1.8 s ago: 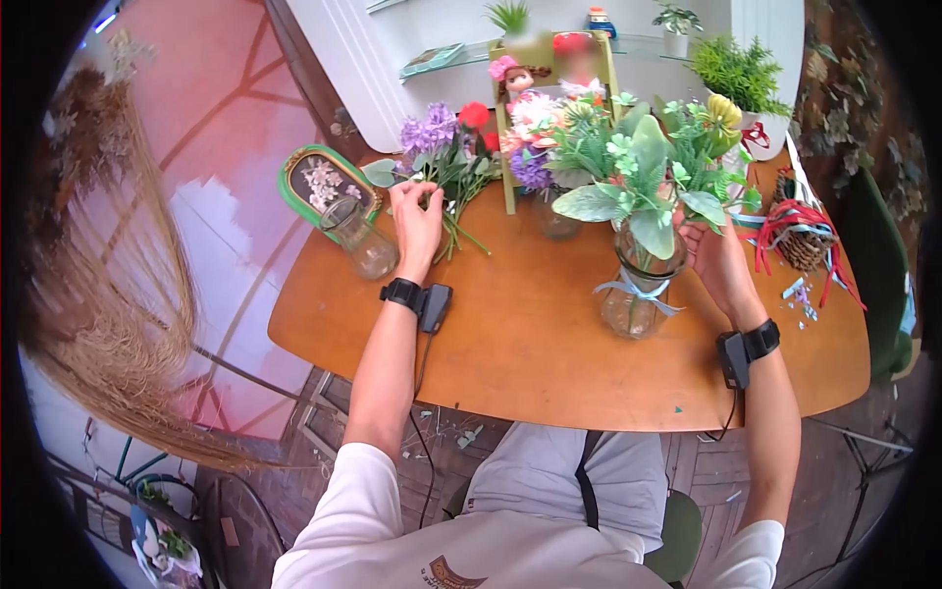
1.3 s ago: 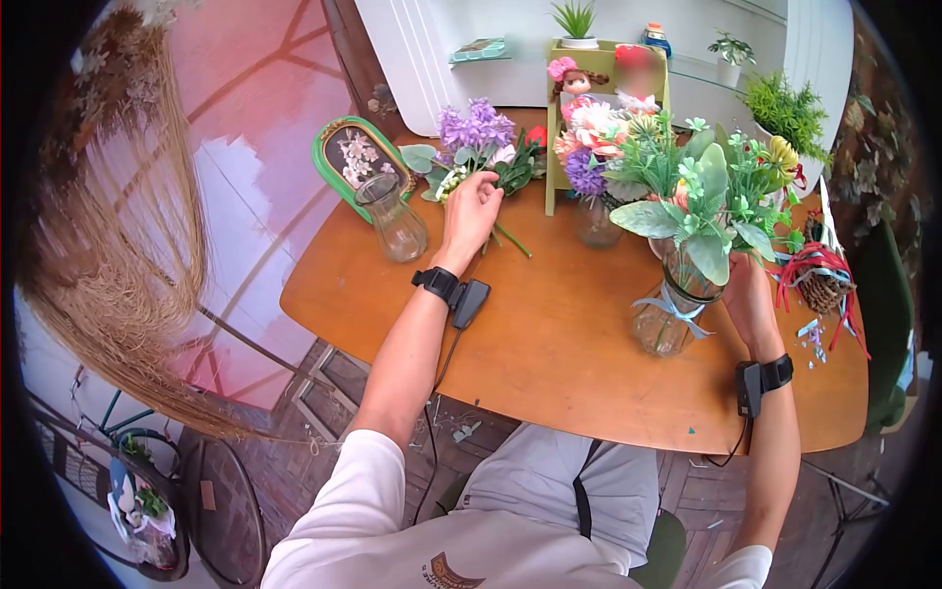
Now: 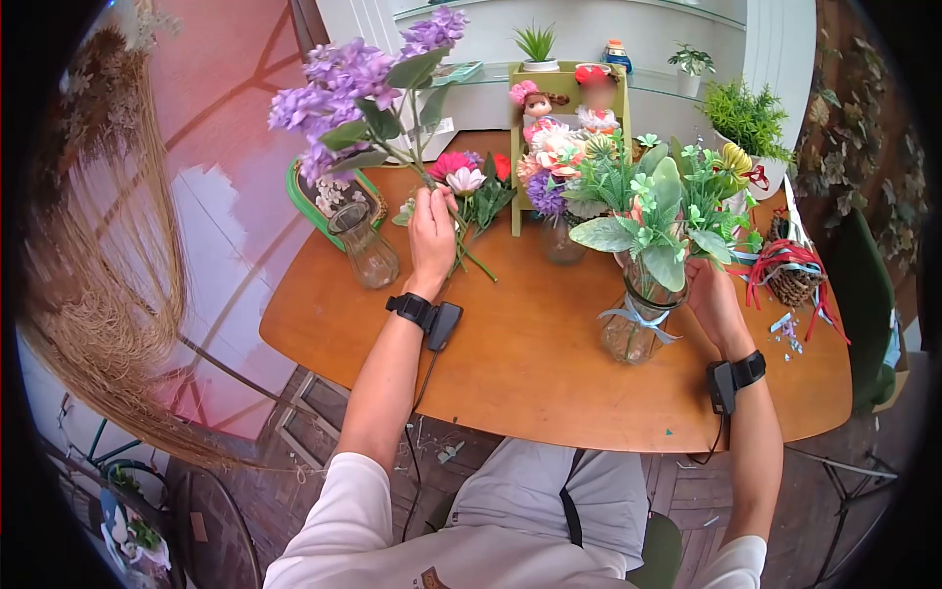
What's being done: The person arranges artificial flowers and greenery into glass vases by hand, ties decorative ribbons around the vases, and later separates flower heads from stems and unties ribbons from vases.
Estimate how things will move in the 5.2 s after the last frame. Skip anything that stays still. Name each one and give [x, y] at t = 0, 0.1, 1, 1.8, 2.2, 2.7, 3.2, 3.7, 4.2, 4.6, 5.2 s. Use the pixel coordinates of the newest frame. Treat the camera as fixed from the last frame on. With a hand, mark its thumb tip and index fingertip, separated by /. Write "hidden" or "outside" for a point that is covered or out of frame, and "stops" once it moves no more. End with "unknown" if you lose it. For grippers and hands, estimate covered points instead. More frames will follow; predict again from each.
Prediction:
purple hydrangea bunch: [361, 96] [353, 95] [432, 79] [516, 43] [514, 61] [425, 87] [828, 115] [913, 235] [845, 146] [836, 134] [750, 75]
greenery bouquet with yellow buds: [665, 203] [665, 203] [665, 203] [665, 203] [665, 203] [665, 203] [665, 203] [659, 204] [640, 193] [647, 203] [655, 196]
left hand: [438, 192]/[446, 200] [437, 192]/[447, 200] [493, 208]/[482, 218] [524, 230]/[510, 231] [534, 241]/[521, 240] [536, 263]/[528, 257] [593, 274]/[601, 252] [659, 276]/[672, 236] [645, 259]/[647, 225] [645, 251]/[648, 224] [649, 241]/[651, 224]
right hand: [706, 243]/[672, 253] [705, 244]/[672, 254] [688, 275]/[678, 231] [502, 208]/[530, 179] [500, 170]/[525, 167] [526, 193]/[535, 190] [859, 122]/[819, 121] [868, 213]/[830, 184] [828, 215]/[810, 228] [817, 191]/[801, 204] [745, 137]/[733, 160]

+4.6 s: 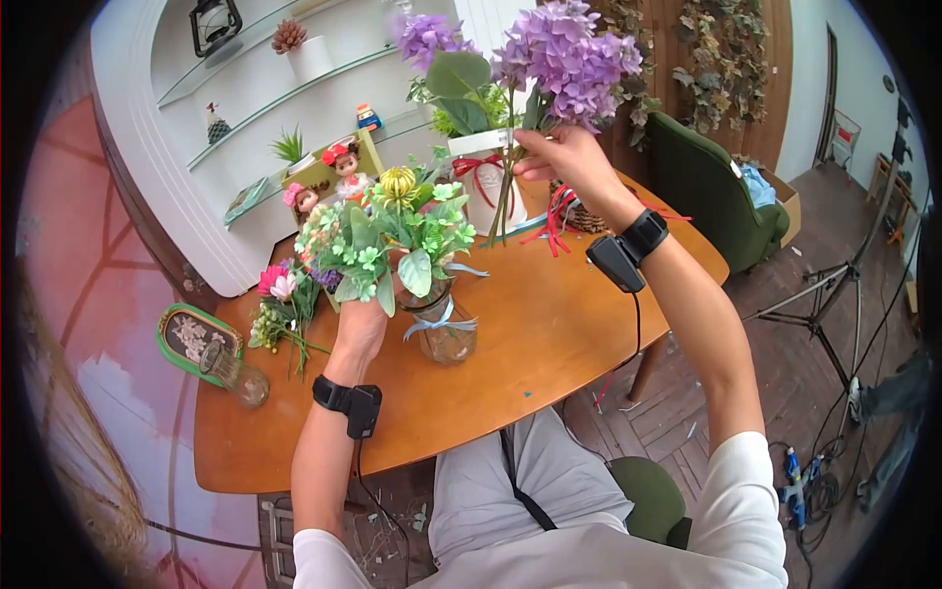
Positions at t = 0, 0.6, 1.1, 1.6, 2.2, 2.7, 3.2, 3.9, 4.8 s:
purple hydrangea bunch: [533, 74] [423, 89] [411, 98] [402, 154] [399, 166] [399, 167] [395, 166] [381, 172] [360, 193]
greenery bouquet with yellow buds: [390, 236] [384, 229] [396, 239] [404, 268] [408, 277] [416, 273] [418, 277] [424, 274] [413, 273]
left hand: [400, 273]/[398, 250] [389, 265]/[390, 251] [389, 284]/[379, 262] [391, 306]/[394, 286] [403, 328]/[397, 301] [389, 324]/[384, 307] [389, 323]/[383, 295] [404, 321]/[404, 305] [416, 329]/[387, 290]
right hand: [518, 134]/[521, 152] [418, 145]/[433, 162] [414, 155]/[434, 174] [444, 238]/[431, 228] [447, 247]/[433, 243] [475, 271]/[465, 259] [465, 246]/[453, 235] [464, 273]/[452, 244] unknown

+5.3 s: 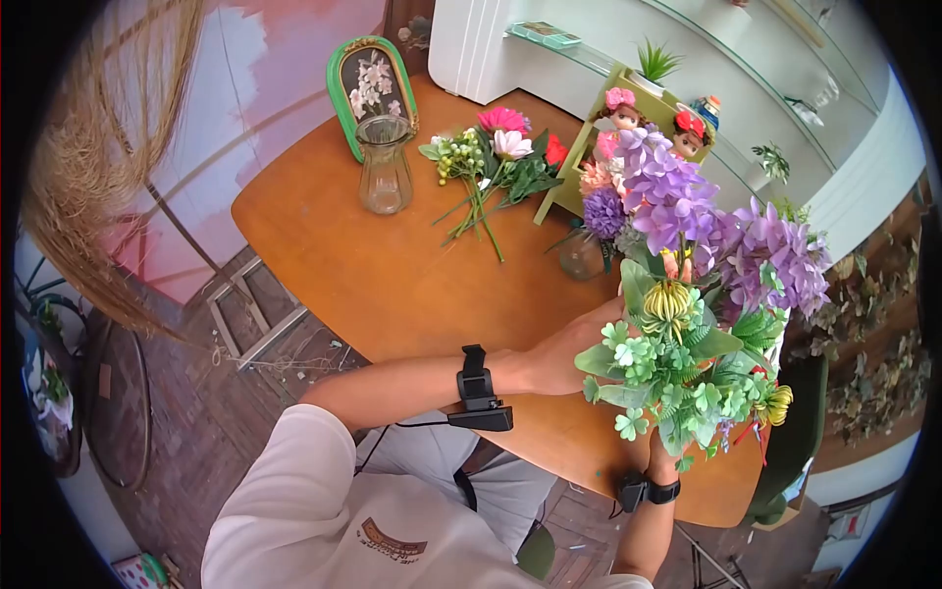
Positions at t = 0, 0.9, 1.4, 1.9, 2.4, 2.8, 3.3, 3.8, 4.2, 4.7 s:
purple hydrangea bunch: [714, 228] [696, 227] [710, 222] [709, 222] [701, 227] [681, 219] [690, 222] [690, 222] [687, 222] [679, 211]
red rose: [555, 150] [555, 150] [555, 150] [555, 150] [555, 150] [555, 153] [570, 119] [542, 164] [541, 167] hidden
greenery bouquet with yellow buds: [684, 361] [665, 365] [692, 353] [689, 353] [685, 360] [650, 358] [667, 362] [662, 358] [660, 357] [638, 346]
left hand: [629, 382]/[655, 333] [625, 379]/[653, 330] [616, 323]/[619, 311] [487, 182]/[486, 183] [493, 184]/[483, 188] [521, 200]/[501, 203] [517, 172]/[504, 191] [485, 203]/[472, 203] [514, 203]/[487, 207] [523, 171]/[513, 185]

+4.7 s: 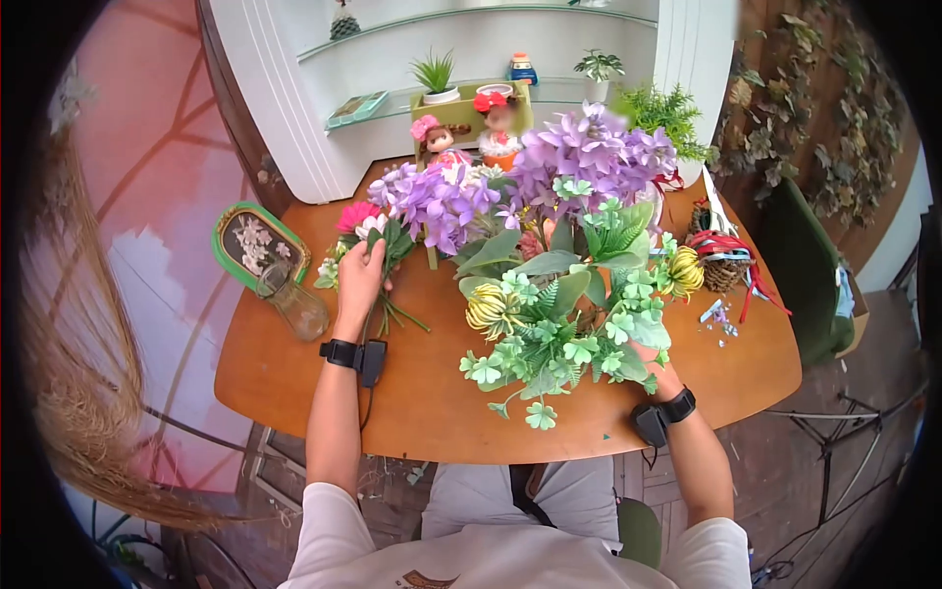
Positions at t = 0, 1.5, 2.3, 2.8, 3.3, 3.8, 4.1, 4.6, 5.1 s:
purple hydrangea bunch: [530, 177] [561, 166] [605, 183] stops
red rose: hidden [383, 192] [485, 31] outside outside [660, 70] [553, 29] [578, 71] [564, 228]
greenery bouquet with yellow buds: [574, 309] [632, 283] [574, 321] [574, 321] [579, 303] [572, 311] [579, 306] [578, 305] [576, 313]
left hand: [384, 242]/[386, 257] [413, 258]/[398, 239] [416, 197]/[420, 152] [574, 156]/[624, 44] [511, 340]/[552, 326] [504, 363]/[552, 354] [531, 389]/[575, 373] [527, 385]/[566, 368] [520, 379]/[541, 369]
right hand: [606, 322]/[604, 300] [650, 308]/[648, 299] [683, 211]/[687, 18] unknown

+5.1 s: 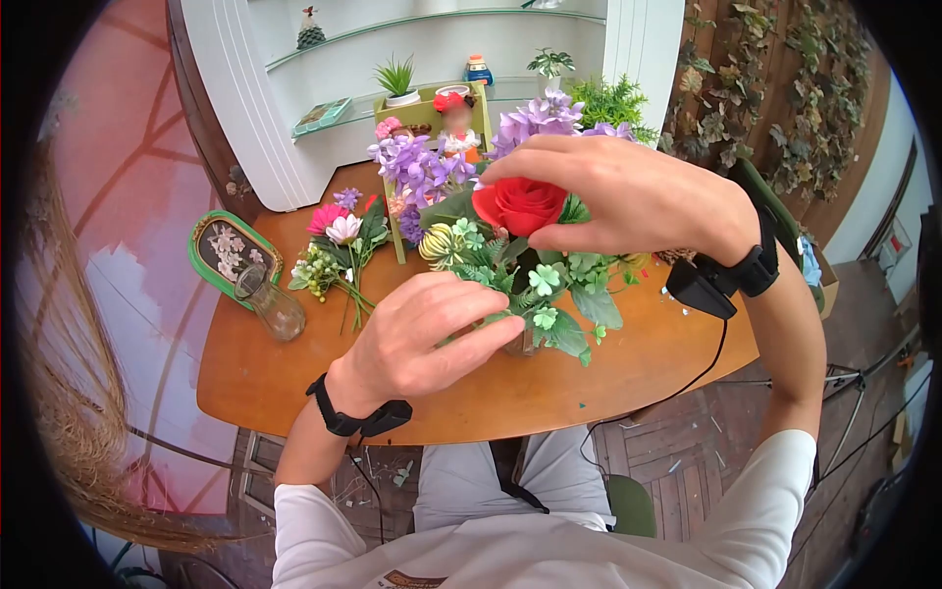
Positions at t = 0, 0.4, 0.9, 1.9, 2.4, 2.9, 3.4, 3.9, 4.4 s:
purple hydrangea bunch: [493, 147] [493, 147] [493, 147] [526, 160] [509, 152] [502, 160] [576, 132] [585, 123] [587, 125]
red rose: [520, 203] [509, 200] [509, 200] [499, 217] [480, 211] [538, 196] [616, 155] [611, 145] [606, 145]
greenery bouquet with yellow buds: [537, 280] [525, 283] [525, 283] [517, 303] [516, 296] [562, 272] [626, 217] [624, 208] [619, 207]
glass vase with blue ribbon: [523, 336] [523, 336] [520, 342] [518, 334] [530, 334] [544, 334] [588, 287] [591, 281] [594, 279]
left hand: [490, 338]/[508, 321] [420, 301]/[413, 268] [480, 293]/[474, 257] [474, 329]/[473, 308] [474, 334]/[473, 305] [484, 301]/[482, 272] [487, 300]/[485, 286] stops
right hand: [549, 241]/[506, 186] [662, 211]/[654, 192] [556, 322]/[551, 301] [553, 323]/[542, 313] [545, 326]/[540, 304] [542, 322]/[552, 276] [590, 275]/[609, 244] [587, 266]/[615, 243] [587, 290]/[616, 251]

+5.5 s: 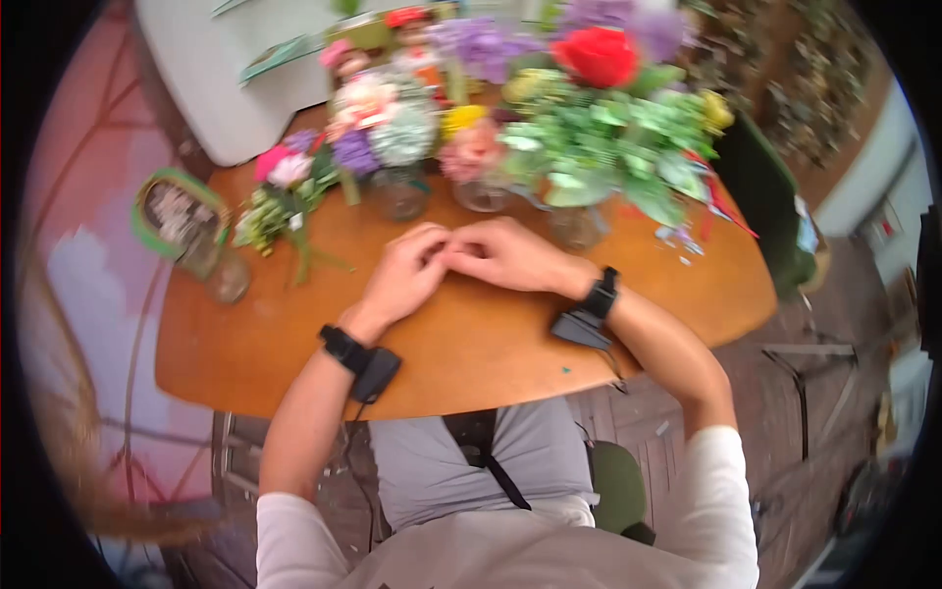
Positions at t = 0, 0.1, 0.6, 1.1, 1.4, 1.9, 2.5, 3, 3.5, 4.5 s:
empty clear glass vase: [215, 265] [215, 265] [215, 265] [215, 265] [215, 265] [215, 265] [215, 265] [215, 265] [212, 263] [481, 272]
left hand: [452, 255]/[457, 244] [455, 258]/[460, 249] [454, 264]/[459, 258] [452, 263]/[457, 254] [455, 263]/[460, 257] [457, 262]/[460, 252] [269, 257]/[260, 268] [206, 293]/[179, 284] [211, 257]/[201, 242] [495, 300]/[492, 243]
right hand: [452, 261]/[455, 257] [456, 261]/[456, 265] [458, 263]/[461, 269] [456, 265]/[459, 271] [458, 266]/[460, 272] [462, 266]/[461, 273] [461, 268]/[465, 275] [387, 282]/[391, 278] [364, 327]/[368, 324] [471, 234]/[466, 232]

